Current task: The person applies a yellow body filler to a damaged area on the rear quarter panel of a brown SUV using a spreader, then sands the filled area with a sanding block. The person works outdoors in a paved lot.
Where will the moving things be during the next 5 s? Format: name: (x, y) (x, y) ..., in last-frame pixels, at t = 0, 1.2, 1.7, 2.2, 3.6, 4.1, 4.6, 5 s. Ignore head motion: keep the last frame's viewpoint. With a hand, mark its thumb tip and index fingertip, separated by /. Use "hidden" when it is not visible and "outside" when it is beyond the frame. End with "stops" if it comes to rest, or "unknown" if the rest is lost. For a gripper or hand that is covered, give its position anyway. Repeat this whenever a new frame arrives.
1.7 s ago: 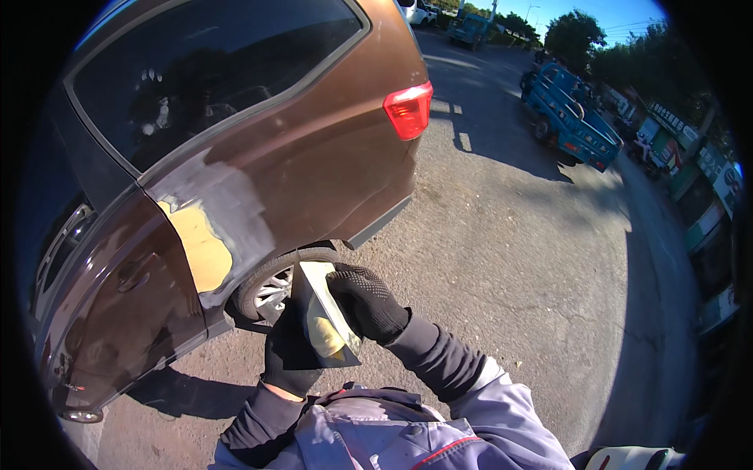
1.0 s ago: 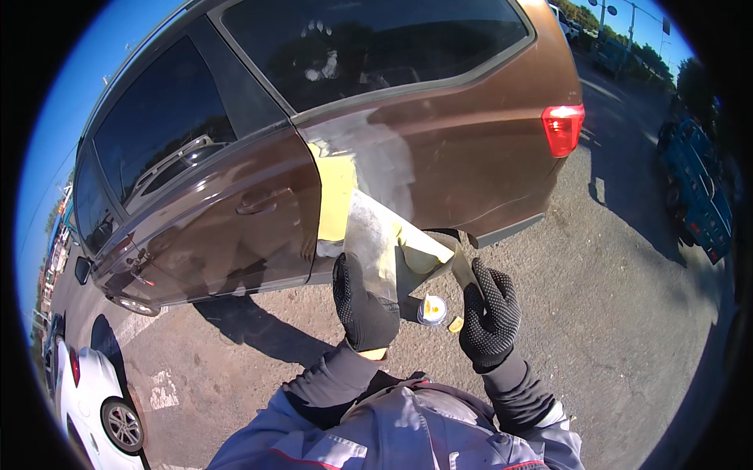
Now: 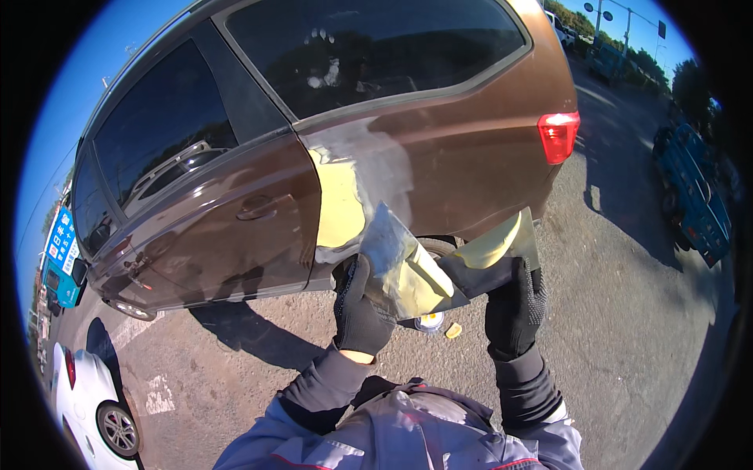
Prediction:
large metal putty scraper: (402, 268) (447, 290) (365, 262) (366, 245) (378, 248) (388, 246) (375, 258) (388, 242)
small metal putty scraper: (497, 253) (499, 254) (430, 304) (395, 300) (398, 305) (400, 301) (437, 299) (399, 299)
left hand: (356, 268)/(369, 253) (416, 301)/(419, 292) (324, 262)/(344, 245) (362, 289)/(329, 263) (359, 281)/(348, 267) (367, 282)/(350, 264) (343, 259)/(350, 245) (375, 283)/(357, 254)
right hand: (502, 275)/(495, 260) (512, 262)/(508, 241) (444, 303)/(434, 289) (411, 317)/(395, 290) (418, 314)/(400, 287) (424, 313)/(414, 290) (450, 296)/(441, 277) (418, 313)/(406, 283)

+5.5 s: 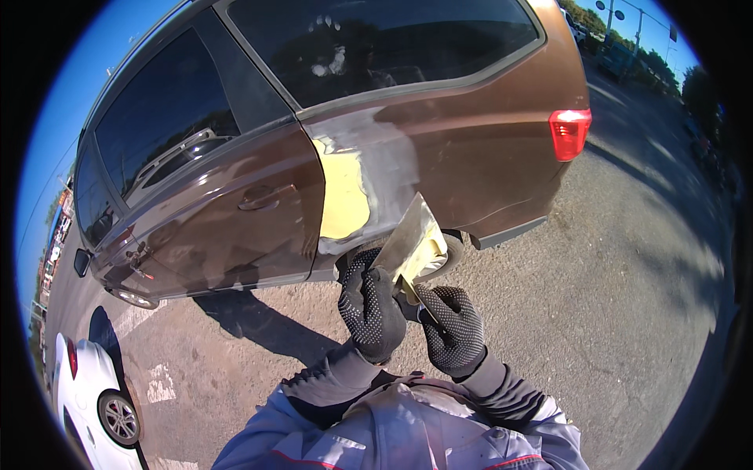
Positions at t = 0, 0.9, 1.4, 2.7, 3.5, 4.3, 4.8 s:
large metal putty scraper: (412, 243) (385, 241) (440, 275) (400, 235) (413, 233) (430, 266) (415, 233)
small metal putty scraper: (414, 300) (459, 272) (513, 242) (416, 292) (420, 280) (498, 247) (434, 261)
left hand: (376, 273)/(372, 258) (368, 259)/(352, 235) (412, 282)/(411, 276) (375, 269)/(362, 250) (385, 276)/(370, 248) (396, 259)/(393, 239) (394, 275)/(374, 248)
right hand: (426, 313)/(419, 288) (478, 263)/(469, 254) (522, 256)/(523, 231) (432, 309)/(430, 281) (442, 303)/(436, 272) (505, 268)/(500, 251) (456, 295)/(453, 262)

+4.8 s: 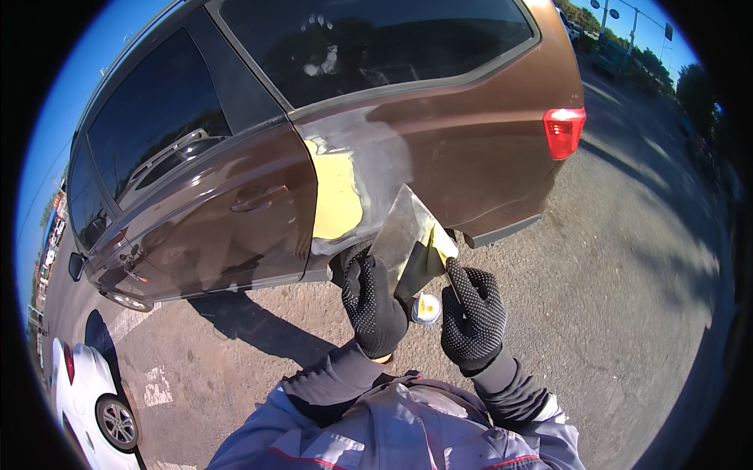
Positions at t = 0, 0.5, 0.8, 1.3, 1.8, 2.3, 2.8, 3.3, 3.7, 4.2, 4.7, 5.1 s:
large metal putty scraper: (408, 235) (433, 244) (386, 236) (402, 263) (436, 304) (399, 267) (406, 255) (460, 299) (402, 255) (395, 268) (375, 298) (365, 325)
small metal putty scraper: (428, 263) (446, 273) (483, 276) (468, 294) (461, 298) (453, 321) (465, 283) (517, 262) (455, 276) (446, 279) (424, 291) (383, 319)
left hand: (388, 277)/(368, 251) (394, 273)/(395, 260) (379, 264)/(357, 233) (373, 265)/(386, 250) (414, 284)/(431, 275) (359, 260)/(371, 247) (392, 272)/(381, 251) (435, 307)/(437, 298) (367, 259)/(378, 246) (364, 264)/(373, 253) (333, 288)/(353, 277) (327, 321)/(342, 314)
right hand: (451, 297)/(448, 264) (447, 299)/(447, 268) (493, 287)/(496, 268) (479, 281)/(472, 277) (473, 285)/(471, 277) (467, 314)/(463, 304) (482, 273)/(476, 269) (529, 263)/(520, 244) (469, 294)/(470, 279) (468, 292)/(461, 281) (433, 306)/(425, 305) (381, 310)/(372, 297)

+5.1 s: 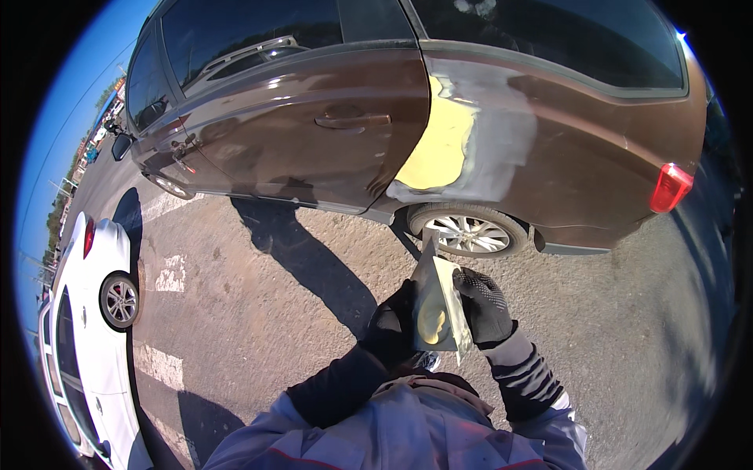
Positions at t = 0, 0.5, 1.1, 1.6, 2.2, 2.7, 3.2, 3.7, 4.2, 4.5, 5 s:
large metal putty scraper: (431, 303) (377, 302) (341, 258) (273, 228) (242, 315) (230, 380) (287, 403) (301, 361) (365, 288) (367, 275) (362, 248)
small metal putty scraper: (454, 305) (427, 256) (360, 194) (289, 191) (241, 275) (218, 349) (278, 376) (298, 331) (383, 258) (382, 247) (367, 225)
brown SUV rear door: (304, 108) (304, 108) (304, 108) (304, 108) (308, 107) (283, 151) (270, 180) (188, 227) stops
left hand: (392, 284)/(410, 281) (356, 304)/(356, 293) (327, 242)/(331, 243) (268, 225)/(273, 220) (218, 310)/(235, 303) (243, 393)/(217, 380) (290, 411)/(280, 405) (304, 371)/(293, 361) (348, 275)/(356, 273) (353, 260)/(360, 261) (351, 243)/(357, 238)
right hand: (457, 295)/(452, 277) (456, 256)/(451, 248) (367, 215)/(369, 213) (348, 141)/(362, 122) (345, 140)/(355, 122) (334, 224)/(356, 191) (293, 278)/(320, 244) (309, 320)/(310, 307) (405, 280)/(396, 282) (413, 268)/(422, 258) (406, 211)/(420, 191)

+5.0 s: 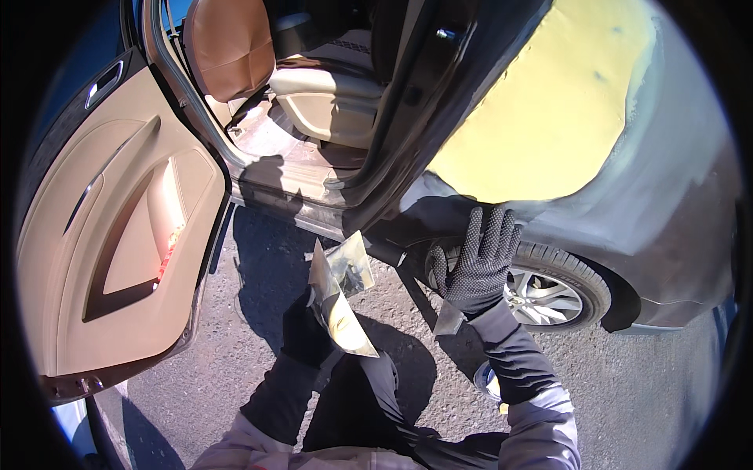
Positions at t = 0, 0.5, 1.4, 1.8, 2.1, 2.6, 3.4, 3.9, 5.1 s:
large metal putty scraper: (334, 308) (335, 308) (452, 375) (442, 374) (443, 362) (379, 347) (434, 343) (453, 354) (513, 315)
small metal putty scraper: (351, 266) (344, 267) (536, 378) (521, 373) stops
long flat metal spreader: (449, 318) (449, 318) (449, 318) (449, 318) (449, 318) (452, 304) (475, 336) (499, 370) (523, 387)
left hand: (313, 294)/(328, 286) (310, 293)/(329, 291) (441, 353)/(451, 350) (430, 353)/(439, 354) (424, 345)/(435, 345) (366, 342)/(367, 344) (418, 323)/(431, 316) (426, 335)/(438, 335) (490, 322)/(502, 313)
right hand: (436, 248)/(476, 208) (404, 260)/(401, 221) (541, 384)/(539, 383) (521, 382)/(517, 384) (531, 370)/(534, 369) (446, 307)/(459, 296) (447, 354)/(452, 332) (476, 371)/(482, 361) (488, 398)/(495, 391)

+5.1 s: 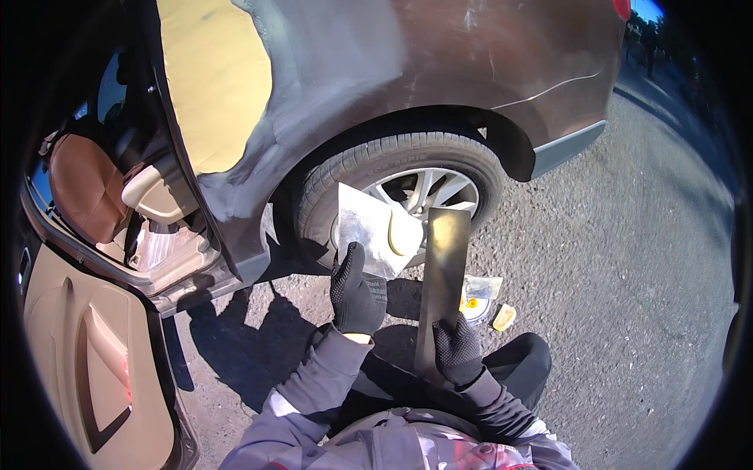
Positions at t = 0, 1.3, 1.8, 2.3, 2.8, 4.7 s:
large metal putty scraper: (376, 231) (446, 270) (466, 305) (452, 305) (459, 302) (355, 354)
long flat metal spreader: (444, 288) (507, 271) (546, 279) (564, 304) (555, 293) (172, 142)
left hand: (355, 253)/(369, 239) (431, 292)/(433, 278) (444, 321)/(446, 308) (438, 315)/(441, 308) (435, 305)/(434, 307) (245, 204)/(227, 170)
right hand: (438, 326)/(442, 314) (472, 304)/(477, 292) (533, 299)/(532, 292) (566, 319)/(563, 316) (555, 313)/(557, 307) (245, 81)/(208, 95)

